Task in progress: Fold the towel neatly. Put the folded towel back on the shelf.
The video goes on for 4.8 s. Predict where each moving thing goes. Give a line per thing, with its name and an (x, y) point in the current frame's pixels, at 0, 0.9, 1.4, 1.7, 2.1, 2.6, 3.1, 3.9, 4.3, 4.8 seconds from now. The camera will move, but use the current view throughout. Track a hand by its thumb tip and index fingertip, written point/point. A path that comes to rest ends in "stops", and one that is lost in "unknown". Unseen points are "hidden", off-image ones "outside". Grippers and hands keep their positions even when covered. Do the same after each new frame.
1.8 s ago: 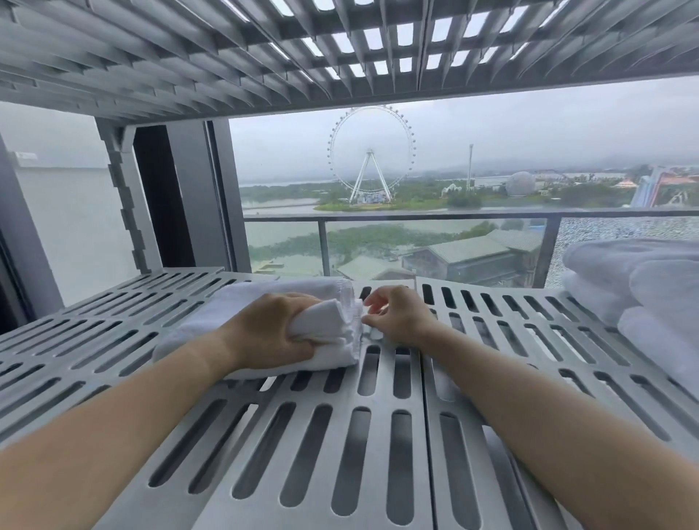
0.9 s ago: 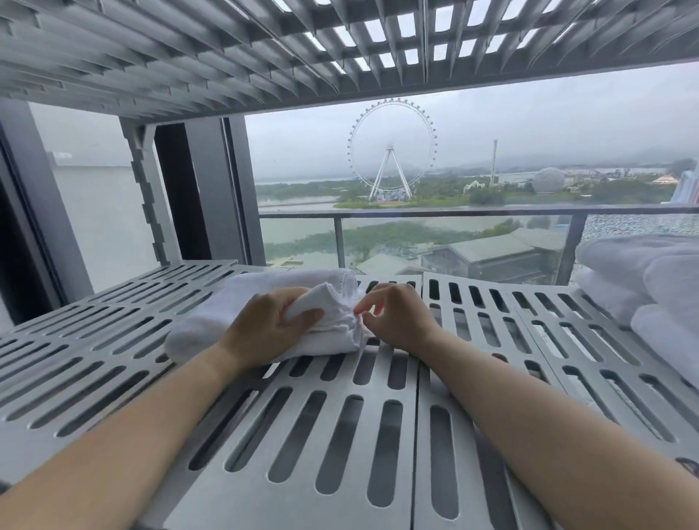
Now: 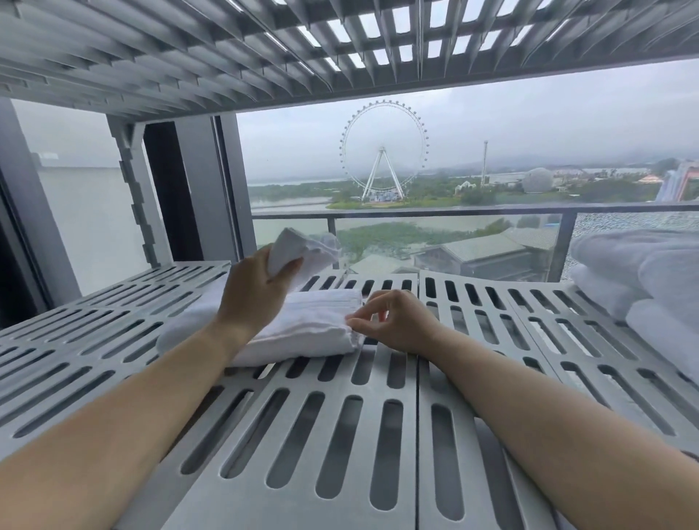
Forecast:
folded white towel: (275, 315) (280, 317) (278, 326) (270, 321) (259, 319) (261, 319) (263, 316) (248, 320) stops
left hand: (300, 255)/(292, 265) (263, 275)/(296, 263) (264, 302)/(281, 286) (253, 289)/(270, 283) (228, 343)/(251, 302) (230, 337)/(256, 304) (210, 322)/(251, 291) (211, 358)/(230, 312) (202, 347)/(239, 302) (200, 308)/(239, 302)
right hand: (345, 321)/(346, 319) (316, 248)/(312, 258) (282, 293)/(300, 282) (277, 285)/(287, 271) (278, 327)/(283, 302) (307, 325)/(281, 299) (316, 312)/(304, 306) (275, 340)/(287, 302) (308, 336)/(284, 296) (285, 312)/(288, 303)

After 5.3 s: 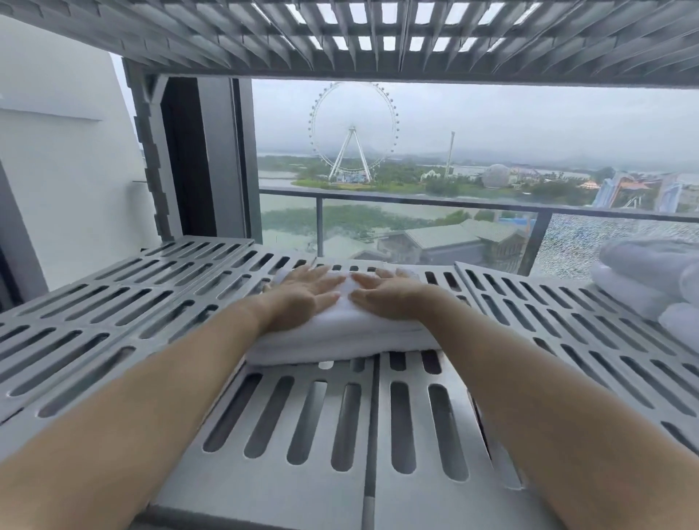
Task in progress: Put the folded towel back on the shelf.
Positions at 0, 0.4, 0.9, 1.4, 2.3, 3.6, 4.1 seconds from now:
folded white towel: (344, 317) (355, 308) (351, 302) (364, 322) outside outside outside
left hand: (338, 293)/(346, 272) (346, 343)/(350, 297) (320, 343)/(335, 302) (308, 372)/(335, 317) (531, 416)/(624, 371) outside outside
right hand: (351, 293)/(351, 280) (379, 281)/(363, 281) (364, 352)/(370, 305) (394, 356)/(384, 304) outside outside outside

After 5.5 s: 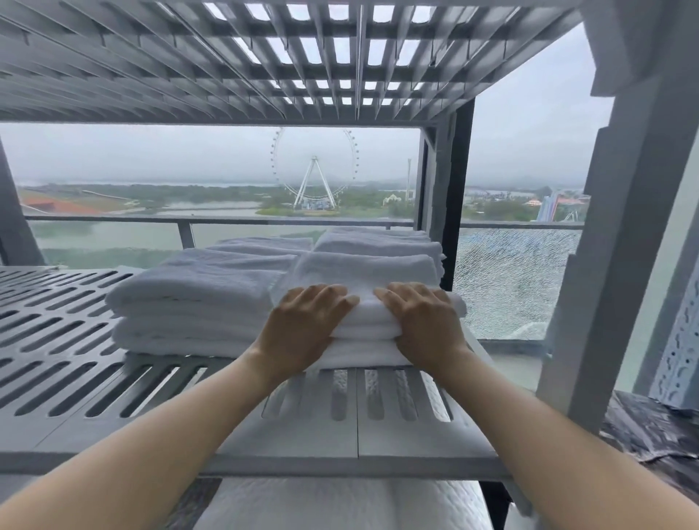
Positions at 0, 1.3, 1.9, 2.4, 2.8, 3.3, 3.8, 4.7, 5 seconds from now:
left hand: (321, 335)/(347, 303) (355, 285)/(365, 274) (323, 336)/(341, 283) (316, 352)/(333, 292) (296, 336)/(334, 289) (354, 329)/(359, 285) (369, 296)/(359, 298) (358, 279)/(369, 272) (383, 326)/(389, 292)
right hand: (402, 323)/(377, 289) (363, 281)/(363, 269) (361, 342)/(347, 277) (361, 345)/(347, 277) (360, 329)/(352, 281) (350, 328)/(363, 286) (373, 308)/(392, 294) (384, 272)/(402, 263) (396, 277)/(409, 269)

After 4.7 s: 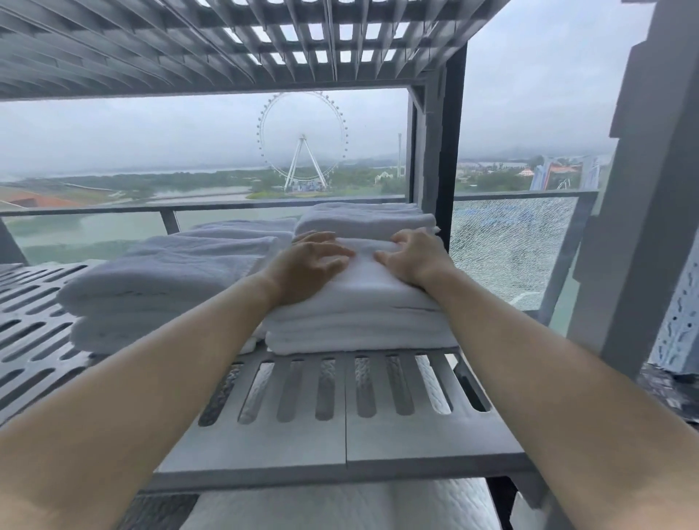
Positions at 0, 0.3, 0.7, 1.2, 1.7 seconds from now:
left hand: (345, 259)/(356, 250) (373, 310)/(380, 271) (360, 302)/(378, 268) (357, 324)/(369, 270) (349, 314)/(365, 267)
right hand: (373, 249)/(393, 238) (387, 255)/(401, 245) (376, 298)/(384, 262) (387, 320)/(378, 265) (414, 305)/(378, 261)

